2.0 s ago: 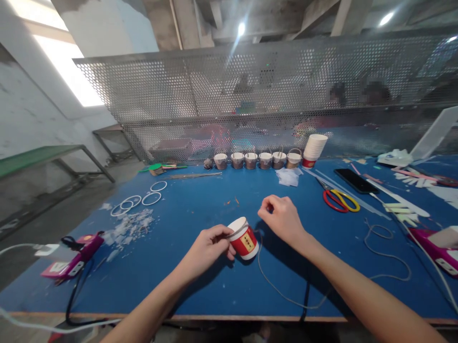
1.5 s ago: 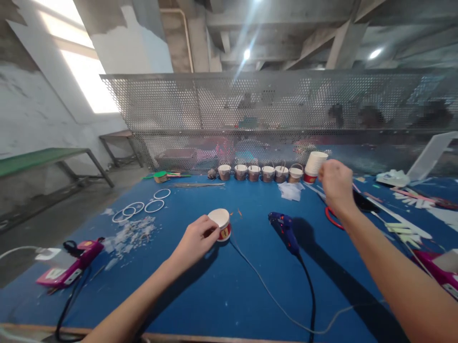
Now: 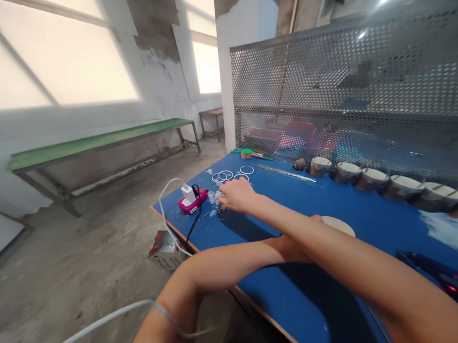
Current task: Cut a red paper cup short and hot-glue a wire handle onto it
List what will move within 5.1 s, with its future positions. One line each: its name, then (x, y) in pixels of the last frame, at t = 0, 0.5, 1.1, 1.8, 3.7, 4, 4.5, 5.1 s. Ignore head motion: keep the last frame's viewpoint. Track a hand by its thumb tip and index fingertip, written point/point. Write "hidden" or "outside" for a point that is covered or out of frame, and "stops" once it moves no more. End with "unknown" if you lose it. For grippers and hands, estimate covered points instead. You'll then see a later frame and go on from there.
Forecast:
red paper cup: hidden (338, 235) (341, 236) hidden hidden (393, 246) (391, 242) (389, 244)
blue hot glue gun: (433, 273) (433, 273) (433, 273) (433, 273) (455, 311) outside (420, 297) (422, 298)
long piece of twine: hidden hidden (353, 286) hidden hidden outside outside outside
right hand: (219, 196)/(222, 196) (182, 186)/(186, 186) (183, 190)/(187, 190) (351, 204)/(342, 191) outside outside (441, 310)/(440, 313) (441, 309)/(439, 314)

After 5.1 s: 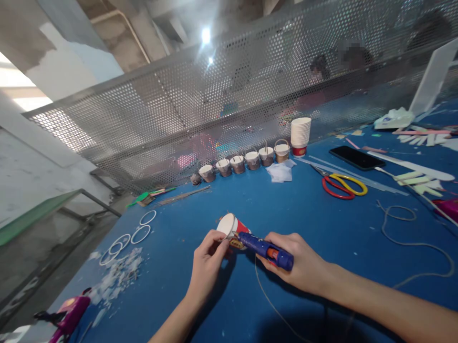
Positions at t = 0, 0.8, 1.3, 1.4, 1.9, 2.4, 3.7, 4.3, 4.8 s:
red paper cup: (233, 231) (235, 237) (237, 238) (237, 239) (237, 242) (237, 238) (239, 244) (244, 252) (247, 258)
blue hot glue gun: (266, 251) (264, 251) (265, 249) (267, 242) (269, 242) (265, 253) (289, 223) stops
long piece of twine: (297, 333) (298, 334) (298, 334) (298, 334) (298, 333) (299, 334) (320, 340) (327, 341) (328, 341)
left hand: (229, 238)/(231, 247) (227, 240)/(232, 248) (226, 241)/(230, 248) (226, 241)/(230, 248) (224, 242)/(229, 249) (225, 243)/(230, 249) (237, 254)/(243, 258) (241, 259)/(247, 264) (238, 258)/(243, 266)
right hand: (262, 259)/(265, 262) (261, 257)/(270, 261) (261, 254)/(272, 261) (261, 251)/(274, 258) (262, 248)/(275, 256) (260, 258)/(269, 262) (247, 251)/(250, 258) (258, 246)/(258, 258) (259, 242)/(259, 252)

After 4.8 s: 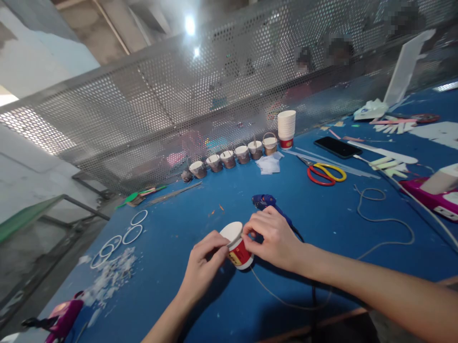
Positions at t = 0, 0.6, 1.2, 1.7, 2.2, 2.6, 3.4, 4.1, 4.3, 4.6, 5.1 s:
red paper cup: (237, 246) (235, 242) (235, 243) (239, 251) (239, 252) (240, 256) (236, 243) (235, 233) (236, 232) (236, 234) (229, 228)
long piece of twine: (308, 308) (307, 308) (308, 307) (308, 307) (308, 307) (309, 306) (308, 307) (308, 307) (308, 307) (302, 307) (294, 308)
left hand: (228, 247)/(233, 254) (226, 244)/(232, 250) (229, 245)/(233, 249) (231, 248)/(236, 254) (231, 250)/(236, 257) (230, 252)/(237, 260) (229, 245)/(234, 250) (230, 243)/(233, 248) (229, 245)/(232, 246) (225, 238)/(226, 241) (217, 230)/(218, 233)
right hand: (248, 230)/(248, 239) (242, 240)/(243, 245) (238, 252)/(241, 249) (244, 241)/(246, 249) (245, 242)/(247, 248) (244, 246)/(237, 242) (241, 241)/(236, 245) (244, 245)/(245, 254) (241, 246)/(244, 252) (256, 217)/(258, 218) (263, 214)/(264, 210)

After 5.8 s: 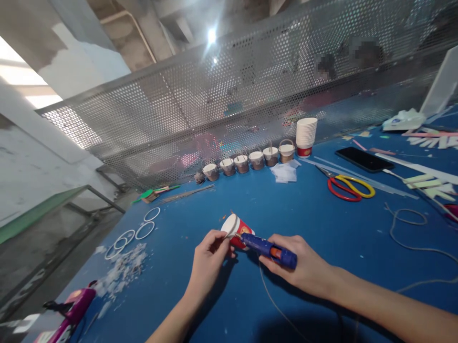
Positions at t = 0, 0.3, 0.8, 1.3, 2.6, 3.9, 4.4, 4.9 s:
red paper cup: (238, 232) (240, 232) (240, 234) (240, 235) (239, 239) (250, 256) stops
blue hot glue gun: (269, 251) (265, 254) (263, 258) (263, 260) (281, 218) (289, 222) stops
long piece of twine: (297, 329) (299, 332) (301, 334) (302, 335) (305, 337) outside stops
left hand: (232, 238)/(231, 239) (234, 239)/(235, 243) (234, 240)/(235, 245) (234, 240)/(235, 245) (227, 238)/(228, 244) (240, 253)/(247, 256) (241, 254)/(246, 261) (236, 254)/(245, 260)
right hand: (262, 257)/(270, 262) (260, 260)/(266, 263) (262, 262)/(268, 266) (263, 262)/(269, 266) (272, 226)/(280, 236) (261, 244)/(260, 256) (259, 246)/(261, 257) (257, 250)/(252, 251)

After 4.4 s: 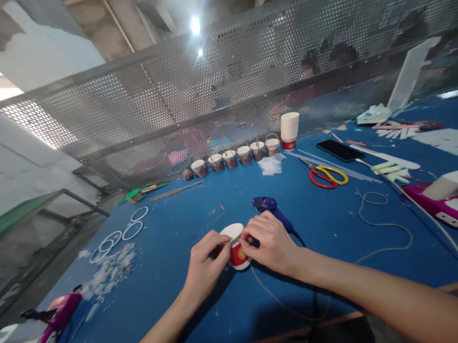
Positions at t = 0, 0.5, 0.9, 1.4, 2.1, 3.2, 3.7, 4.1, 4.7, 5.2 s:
red paper cup: (238, 247) (238, 247) (232, 231) (227, 231) (225, 227) (226, 228) (227, 229) stops
blue hot glue gun: (271, 210) (271, 210) (271, 210) (270, 208) (261, 216) (252, 246) (252, 246) (255, 233) (257, 232) (253, 243)
long piece of twine: (308, 317) (309, 318) (309, 318) (307, 318) (288, 308) stops
left hand: (229, 243)/(233, 250) (224, 244)/(232, 249) (232, 246)/(237, 244) (217, 234)/(217, 236) (216, 231)/(217, 233) (222, 231)/(219, 237) stops
right hand: (246, 235)/(247, 245) (244, 239)/(239, 240) (239, 241)/(237, 243) (266, 203)/(272, 195) (256, 227)/(260, 229) (252, 248)/(256, 251) (251, 248)/(258, 252) (251, 238)/(263, 244) (251, 240)/(264, 246) (250, 248)/(259, 252)

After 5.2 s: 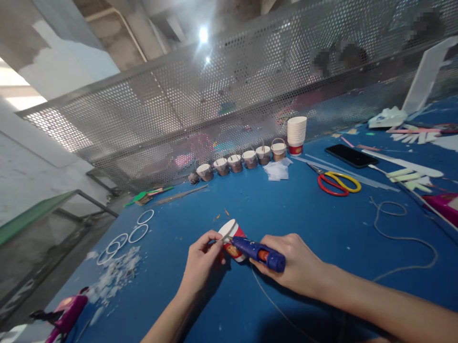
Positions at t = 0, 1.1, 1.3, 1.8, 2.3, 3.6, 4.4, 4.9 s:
red paper cup: (233, 239) (234, 245) (232, 244) (227, 235) (235, 237) (244, 255) (243, 249) (241, 244)
blue hot glue gun: (259, 252) (265, 234) (270, 223) (273, 210) (281, 218) stops
long piece of twine: (301, 330) (301, 329) (300, 329) (314, 338) (316, 335) (320, 337) stops
left hand: (224, 238)/(223, 244) (222, 242)/(219, 246) (219, 241)/(215, 244) (218, 236)/(217, 239) (230, 247)/(233, 251) (237, 255)/(240, 257) (232, 253)/(238, 254) (239, 254)/(243, 258)
right hand: (256, 258)/(265, 262) (259, 243)/(274, 251) (263, 232)/(277, 242) (269, 213)/(275, 210) (242, 255)/(247, 256) (251, 249)/(254, 256) (252, 251)/(248, 254) (250, 250)/(243, 248)

